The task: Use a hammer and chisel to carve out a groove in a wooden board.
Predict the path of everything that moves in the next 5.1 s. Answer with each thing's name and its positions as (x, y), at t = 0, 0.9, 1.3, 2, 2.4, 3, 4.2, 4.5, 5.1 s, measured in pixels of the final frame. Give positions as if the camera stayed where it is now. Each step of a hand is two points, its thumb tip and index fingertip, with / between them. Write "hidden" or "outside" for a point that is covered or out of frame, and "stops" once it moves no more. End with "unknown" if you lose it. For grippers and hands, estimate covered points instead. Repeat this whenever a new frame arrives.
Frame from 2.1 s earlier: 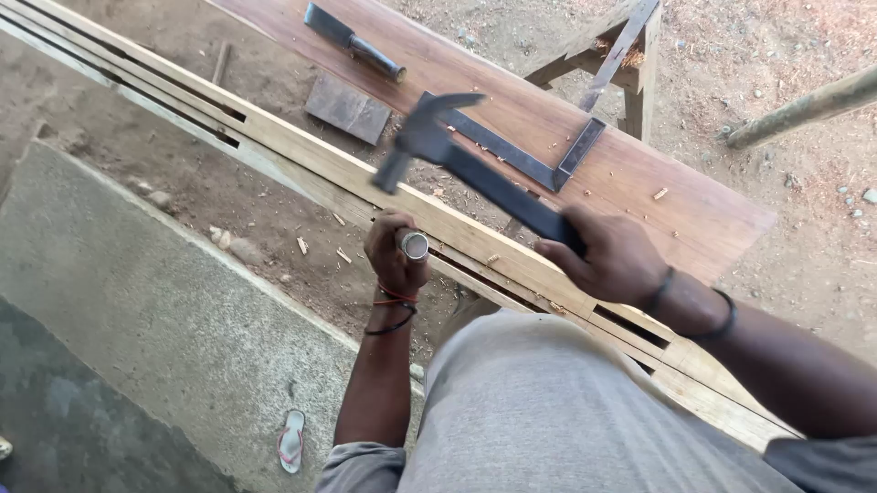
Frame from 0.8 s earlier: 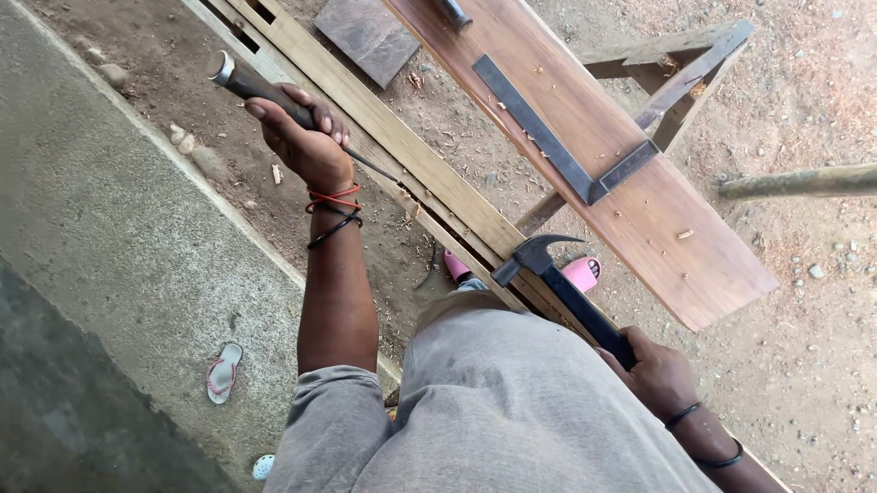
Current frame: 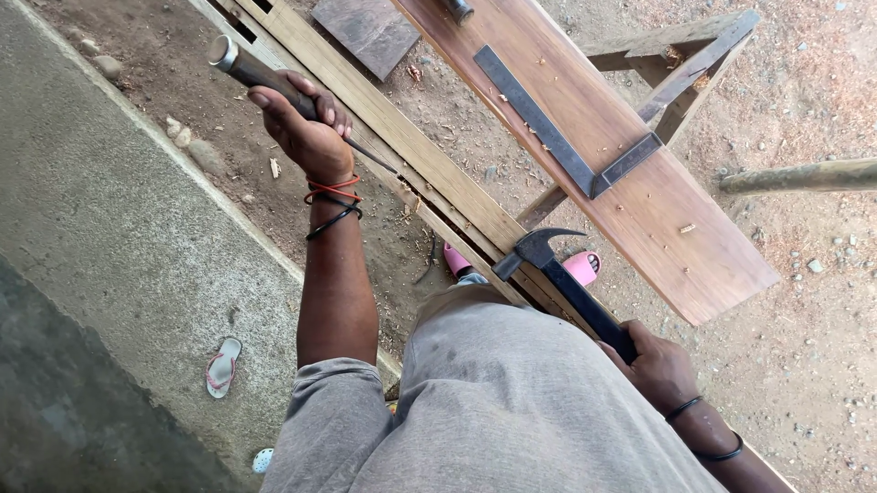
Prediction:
claw hammer with black handle: (567, 285) outside (399, 98) (394, 112) outside (423, 126) (553, 263) (549, 258) (546, 258)
narrow chisel with metal-capped wooden handle: (302, 104) (332, 99) (335, 94) (347, 114) (345, 118) (348, 127) (344, 101) (289, 90) (289, 80)
left hand: (247, 96)/(301, 93) (322, 115)/(351, 95) (319, 116)/(346, 102) (324, 130)/(354, 109) (326, 132)/(356, 114) (348, 138)/(374, 137) (291, 74)/(337, 86) (231, 72)/(294, 78) (243, 67)/(292, 68)
right hand: (601, 347)/(621, 334) outside/(614, 19) (489, 181)/(541, 153) (484, 196)/(533, 172) (464, 134)/(521, 98) (498, 202)/(537, 184) (591, 320)/(609, 304) (588, 313)/(607, 298) (586, 312)/(605, 304)

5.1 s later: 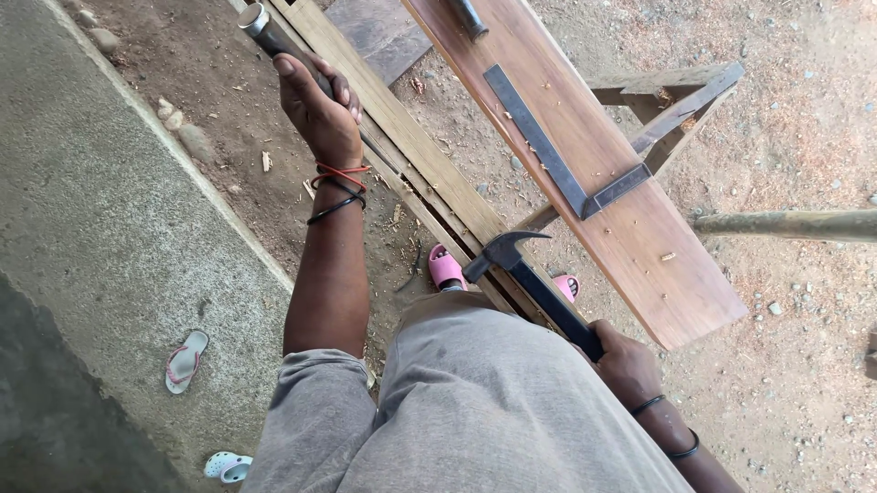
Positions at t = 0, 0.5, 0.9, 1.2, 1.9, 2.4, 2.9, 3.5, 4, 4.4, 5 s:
claw hammer with black handle: (537, 286) (536, 286) (538, 285) (538, 286) (548, 4) (415, 101) (427, 126) (433, 131) outside (425, 118) (437, 131)
narrow chisel with metal-capped wooden handle: (318, 82) (318, 82) (306, 101) (331, 112) (353, 110) (343, 115) (341, 128) (327, 131) (301, 112) (345, 133) (355, 132)
left hand: (277, 64)/(321, 71) (278, 65)/(322, 72) (267, 93)/(309, 92) (302, 121)/(341, 105) (338, 123)/(362, 101) (326, 120)/(354, 117) (322, 126)/(350, 117) (309, 127)/(323, 115) (328, 123)/(330, 115) (322, 134)/(350, 133) (329, 135)/(355, 117)
right hand: (570, 343)/(589, 336) (568, 344)/(587, 337) (568, 344)/(590, 336) (569, 345)/(592, 340) (546, 137)/(602, 91) (495, 193)/(547, 170) (484, 201)/(522, 177) (490, 199)/(525, 174) (463, 179)/(525, 119) (517, 205)/(534, 172) (531, 207)/(537, 189)

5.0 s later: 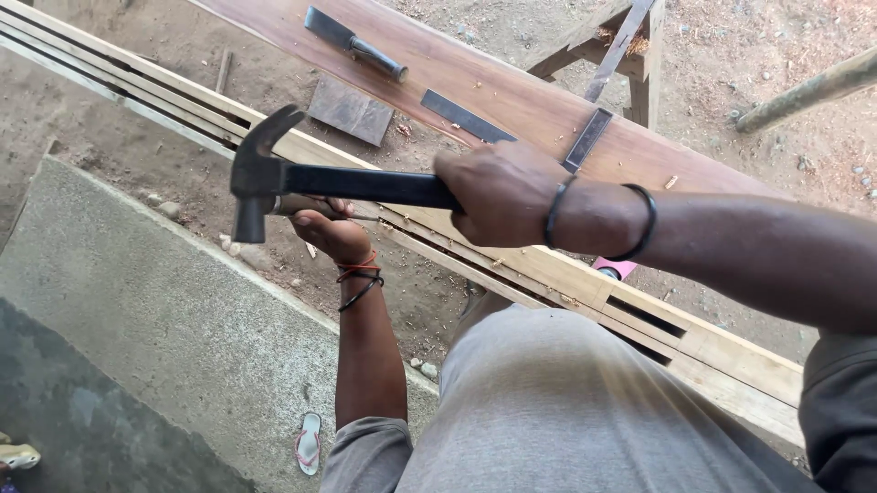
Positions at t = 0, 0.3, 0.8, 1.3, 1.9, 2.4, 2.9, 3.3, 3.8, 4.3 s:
claw hammer with black handle: (354, 183) (476, 175) (580, 276) (579, 272) (590, 281) (584, 277) (584, 275) (585, 274) (582, 271) (579, 266)
narrow chisel with metal-capped wooden handle: (319, 207) (362, 230) (295, 190) (293, 191) (270, 200) (273, 198) (274, 197) (273, 196) (277, 200) (281, 206)
left hand: (295, 221)/(319, 194) (368, 238)/(375, 217) (249, 189)/(292, 181) (251, 194)/(295, 182) (227, 204)/(271, 187) (229, 204)/(271, 184) (229, 204)/(271, 183) (229, 205)/(270, 184) (247, 210)/(279, 187) (246, 223)/(284, 193)
right hand: (464, 204)/(462, 187) (551, 226)/(560, 208) (634, 326)/(648, 307) (631, 322)/(643, 300) (652, 323)/(654, 304) (629, 322)/(645, 301) (630, 323)/(646, 303) (633, 323)/(650, 302) (627, 318)/(645, 299) (628, 314)/(645, 296)

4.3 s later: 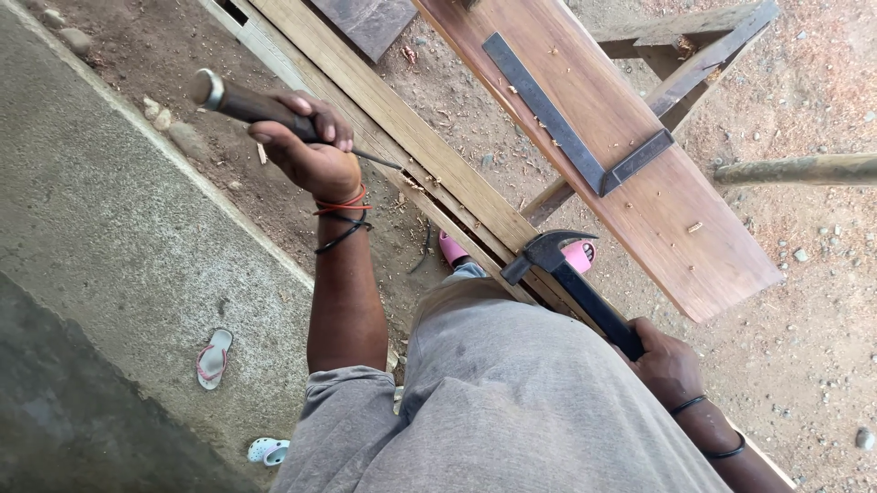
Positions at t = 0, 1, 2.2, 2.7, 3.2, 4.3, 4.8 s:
claw hammer with black handle: (575, 285) (429, 150) (263, 8) (251, 24) (430, 148) (564, 280) (564, 276)
narrow chisel with metal-capped wooden handle: (297, 125) (339, 125) (336, 116) (339, 124) (339, 124) (301, 69) (332, 89)
left hand: (249, 134)/(303, 107) (320, 125)/(336, 84) (326, 137)/(354, 114) (339, 142)/(348, 92) (332, 143)/(355, 115) (249, 37)/(297, 57) (281, 58)/(331, 77)
right hand: (609, 346)/(627, 333) (496, 237)/(549, 216) (483, 246)/(535, 177) (497, 262)/(540, 183) (497, 229)/(540, 208) (593, 342)/(611, 327) (592, 335)/(612, 325)

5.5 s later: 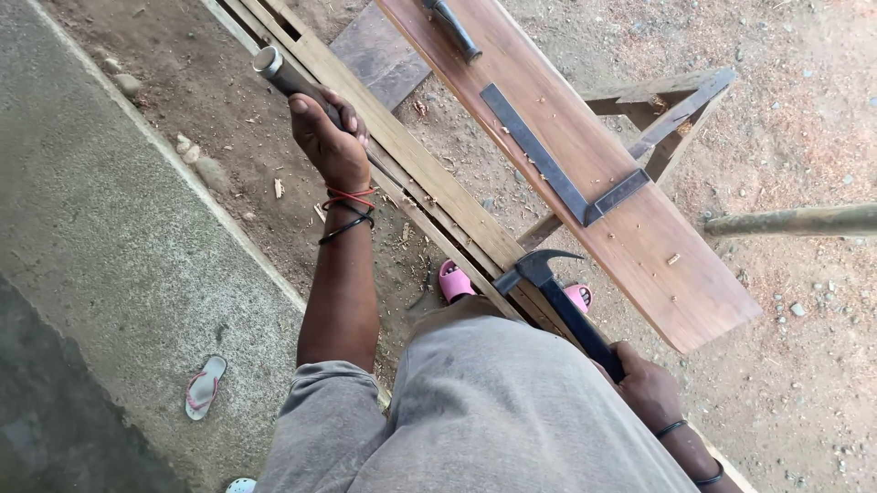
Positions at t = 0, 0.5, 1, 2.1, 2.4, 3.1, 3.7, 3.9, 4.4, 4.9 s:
claw hammer with black handle: (563, 305) (563, 306) (564, 305) (416, 141) outside outside (362, 76) outside (409, 131) (539, 230)
narrow chisel with metal-capped wooden handle: (327, 112) (327, 112) (327, 121) (358, 144) (347, 137) (317, 128) (328, 144) (321, 132) (339, 150) (372, 155)
left hand: (291, 100)/(330, 100) (293, 102)/(332, 102) (294, 119)/(333, 113) (342, 140)/(357, 123) (343, 148)/(355, 134) (340, 140)/(351, 120) (336, 150)/(353, 135) (343, 148)/(358, 129) (339, 153)/(353, 136) (346, 156)/(373, 143)
right hand: (592, 364)/(611, 356) (592, 364)/(610, 358) (592, 363)/(611, 356) (484, 218)/(524, 201) (463, 163)/(525, 83) (443, 171)/(494, 117) (479, 197)/(514, 159) (455, 178)/(498, 130) (477, 215)/(511, 187) (576, 294)/(593, 284)

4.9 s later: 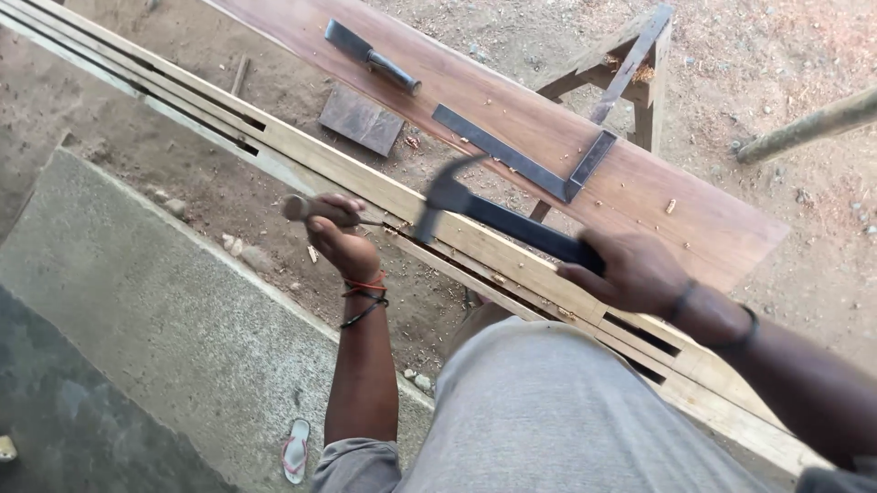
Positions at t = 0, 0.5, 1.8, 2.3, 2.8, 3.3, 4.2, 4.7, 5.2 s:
claw hammer with black handle: (511, 225) (565, 279) (562, 277) (562, 274) (563, 276) (563, 275) (566, 276) (565, 275) (556, 257)
narrow chisel with metal-capped wooden handle: (336, 214) (297, 190) (292, 206) (286, 195) (286, 195) (286, 195) (290, 229) (287, 187) (318, 196)
left hand: (310, 225)/(337, 202) (250, 188)/(298, 183) (234, 198)/(287, 187) (244, 201)/(288, 186) (243, 201)/(287, 186) (242, 201)/(285, 185) (253, 248)/(287, 217) (253, 191)/(290, 180) (297, 210)/(324, 186)
right hand: (564, 274)/(582, 258) (611, 332)/(630, 312) (611, 325)/(628, 306) (611, 325)/(629, 308) (613, 326)/(632, 308) (611, 327)/(630, 311) (613, 329)/(635, 311) (612, 327)/(632, 310) (603, 310)/(621, 301)

